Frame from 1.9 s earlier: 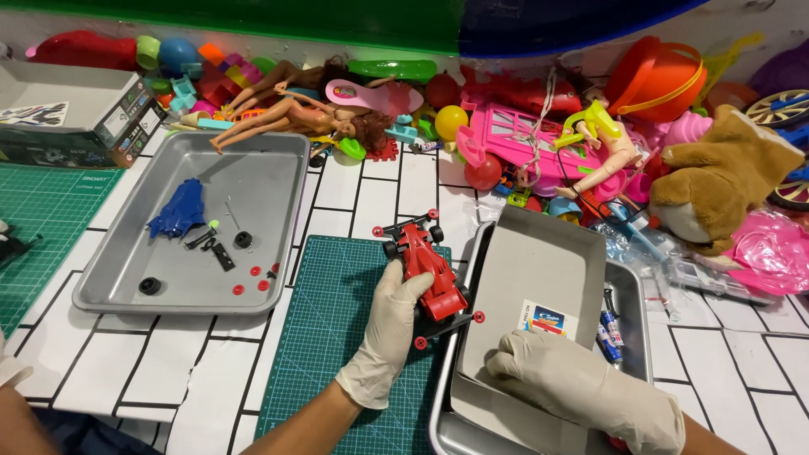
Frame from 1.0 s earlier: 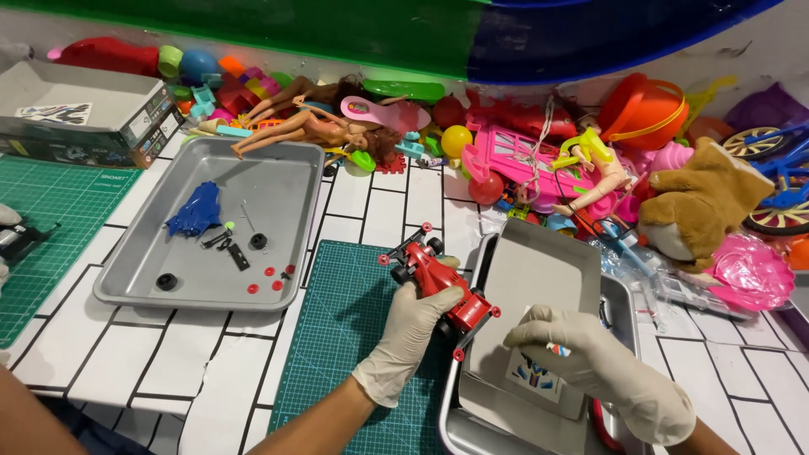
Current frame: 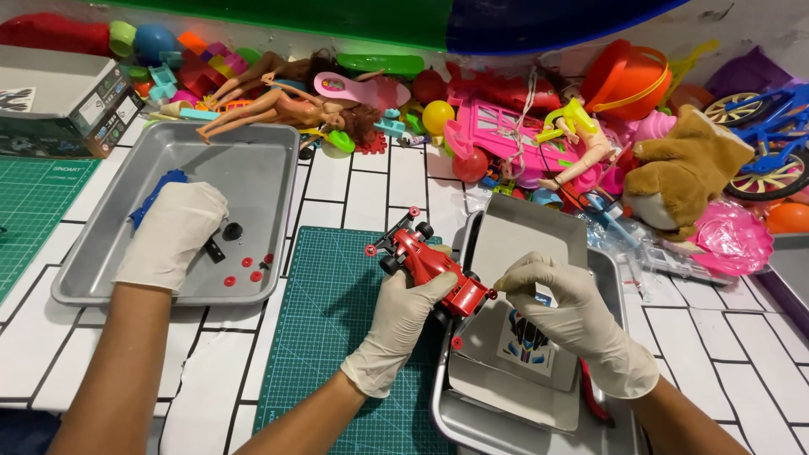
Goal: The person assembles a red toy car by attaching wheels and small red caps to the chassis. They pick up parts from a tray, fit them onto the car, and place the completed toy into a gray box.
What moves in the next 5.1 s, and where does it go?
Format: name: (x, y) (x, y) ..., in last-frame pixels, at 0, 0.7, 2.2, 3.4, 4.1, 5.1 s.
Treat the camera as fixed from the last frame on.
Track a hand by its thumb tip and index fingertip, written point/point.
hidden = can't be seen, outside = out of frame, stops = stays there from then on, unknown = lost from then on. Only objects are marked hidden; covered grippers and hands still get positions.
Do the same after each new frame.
red toy car: (431, 272) (436, 271) (444, 284) stops
left hand: (462, 272)/(439, 252) (479, 269)/(452, 242) (483, 305)/(447, 239) (485, 307)/(448, 238) stops
right hand: (505, 289)/(498, 290) (508, 278)/(505, 262) (510, 282)/(505, 275) (510, 285)/(504, 273) stops

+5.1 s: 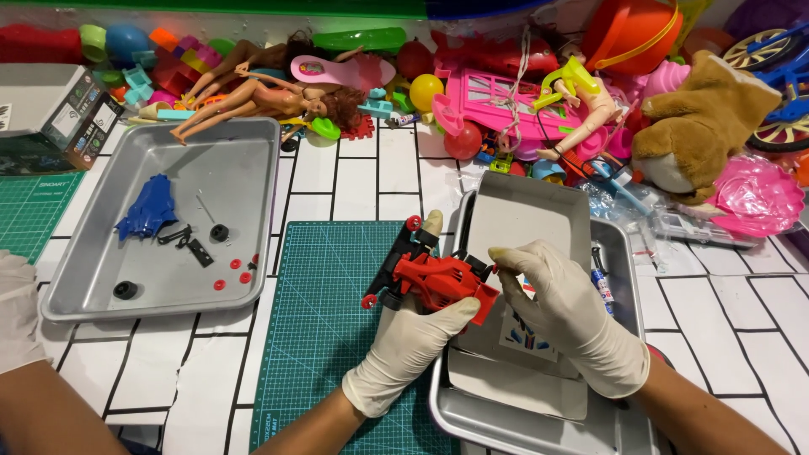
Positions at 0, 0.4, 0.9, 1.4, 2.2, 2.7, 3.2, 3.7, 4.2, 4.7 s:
red toy car: (434, 278) (434, 279) (440, 288) (447, 302) (449, 305) (454, 309) (451, 306) (452, 309) (445, 299) (446, 300)
left hand: (477, 295)/(432, 218) (477, 298)/(433, 223) (486, 302)/(448, 226) (496, 311)/(462, 234) (491, 319)/(473, 247) (491, 324)/(475, 250) (491, 318)/(473, 248) (492, 326)/(477, 252) (492, 314)/(462, 241) (492, 316)/(466, 241)

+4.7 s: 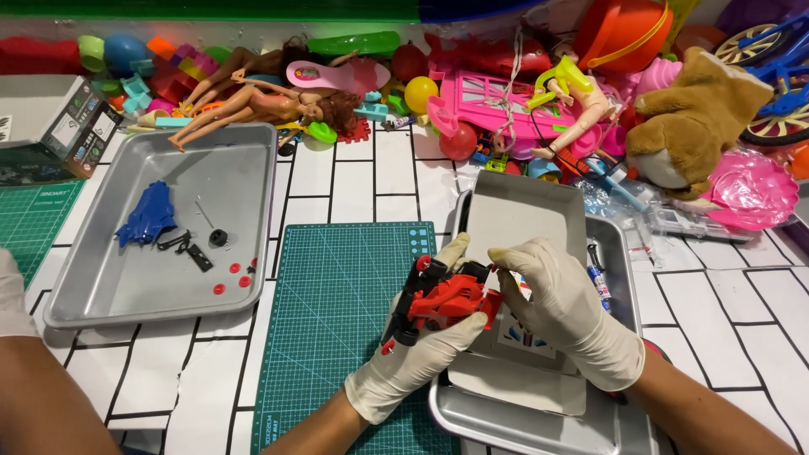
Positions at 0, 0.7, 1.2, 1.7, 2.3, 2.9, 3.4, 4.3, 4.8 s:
left hand: (487, 313)/(460, 240) (489, 312)/(461, 240) (491, 315)/(466, 241) (487, 315)/(460, 240) (487, 319)/(467, 244) (487, 310)/(457, 241) (487, 315)/(463, 242) (482, 301)/(456, 240) (474, 297)/(444, 232)

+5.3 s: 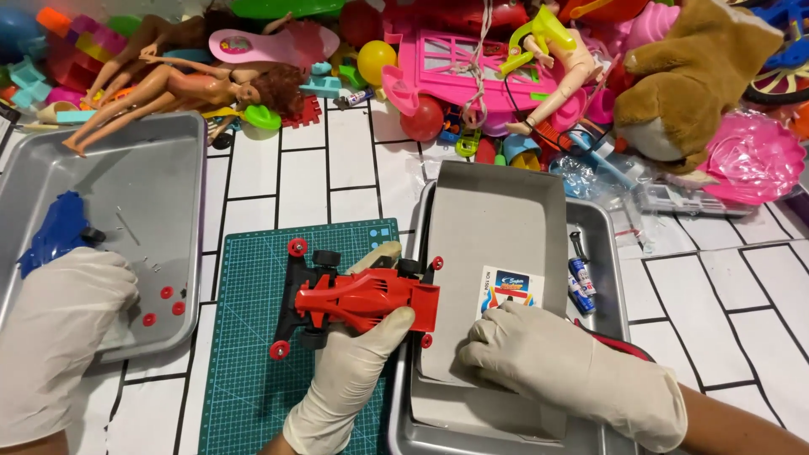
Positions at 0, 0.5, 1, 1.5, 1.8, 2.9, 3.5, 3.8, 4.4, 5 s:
red toy car: (362, 298) (365, 298) (368, 296) (351, 291) (343, 284) (343, 288) (356, 292) stops
left hand: (408, 307)/(404, 297) (413, 309)/(405, 291) (417, 308)/(404, 283) (402, 291)/(379, 241) (388, 291)/(356, 232) (377, 294)/(365, 246) (392, 299)/(379, 250) (395, 297)/(385, 250) (405, 298)/(395, 255) (410, 288)/(374, 240)
right hand: (475, 356)/(472, 362) (474, 364)/(478, 351) (476, 351)/(468, 338) (480, 342)/(457, 329) (468, 317)/(463, 307) (435, 318)/(440, 315) (443, 320)/(433, 324) (436, 321)/(431, 326) (447, 320)/(436, 323) (448, 321)/(431, 320)

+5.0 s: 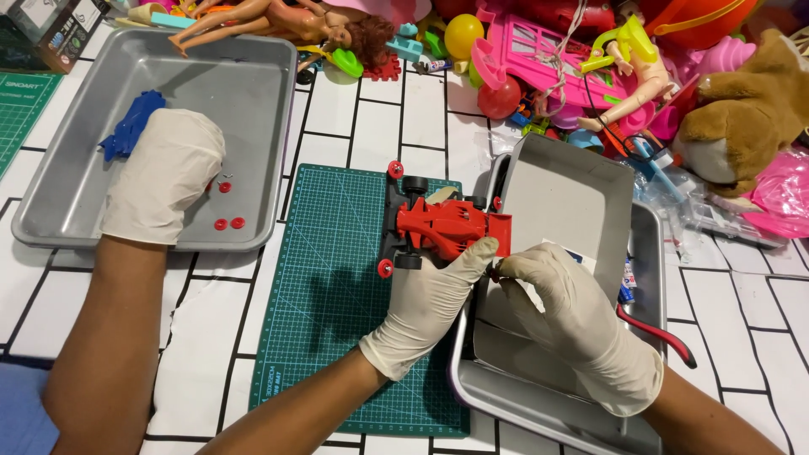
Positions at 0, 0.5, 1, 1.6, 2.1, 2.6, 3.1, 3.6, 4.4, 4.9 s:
left hand: (507, 228)/(460, 189) (503, 234)/(464, 195) (497, 233)/(467, 199) (499, 235)/(472, 212) (501, 240)/(473, 216) (500, 238)/(473, 216) (502, 239)/(477, 218) (503, 238)/(477, 219) (500, 241)/(475, 223) (499, 241)/(480, 235)

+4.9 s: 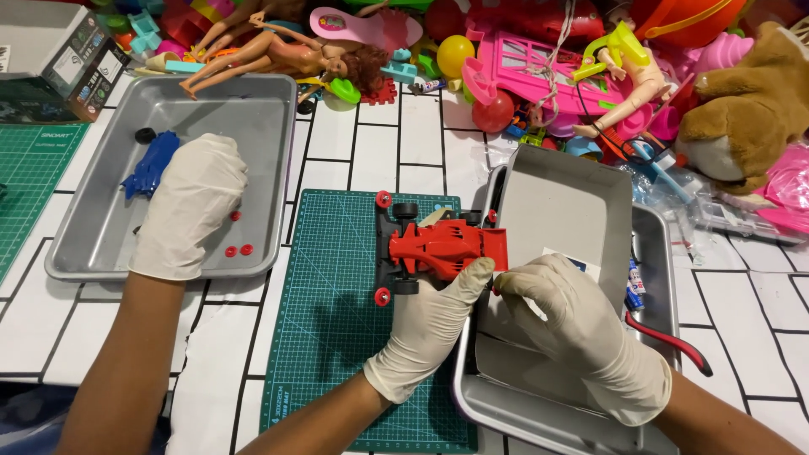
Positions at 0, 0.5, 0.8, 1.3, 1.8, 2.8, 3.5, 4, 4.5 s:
red toy car: (440, 248) (448, 255) (449, 259) (450, 261) (448, 259) (448, 258) (452, 261) (443, 256) (443, 247)
left hand: (490, 257)/(472, 251) (498, 266)/(478, 236) (497, 269)/(470, 228) (497, 272)/(478, 239) (494, 271)/(459, 221) (495, 269)/(467, 231) (504, 274)/(479, 243) (495, 265)/(470, 246) (493, 264)/(479, 252)
right hand: (506, 290)/(504, 283) (513, 284)/(509, 276) (512, 284)/(509, 274) (513, 286)/(512, 272) (501, 292)/(511, 275) (519, 284)/(514, 272) (516, 289)/(517, 296) (523, 281)/(518, 281) (524, 292)/(509, 292)

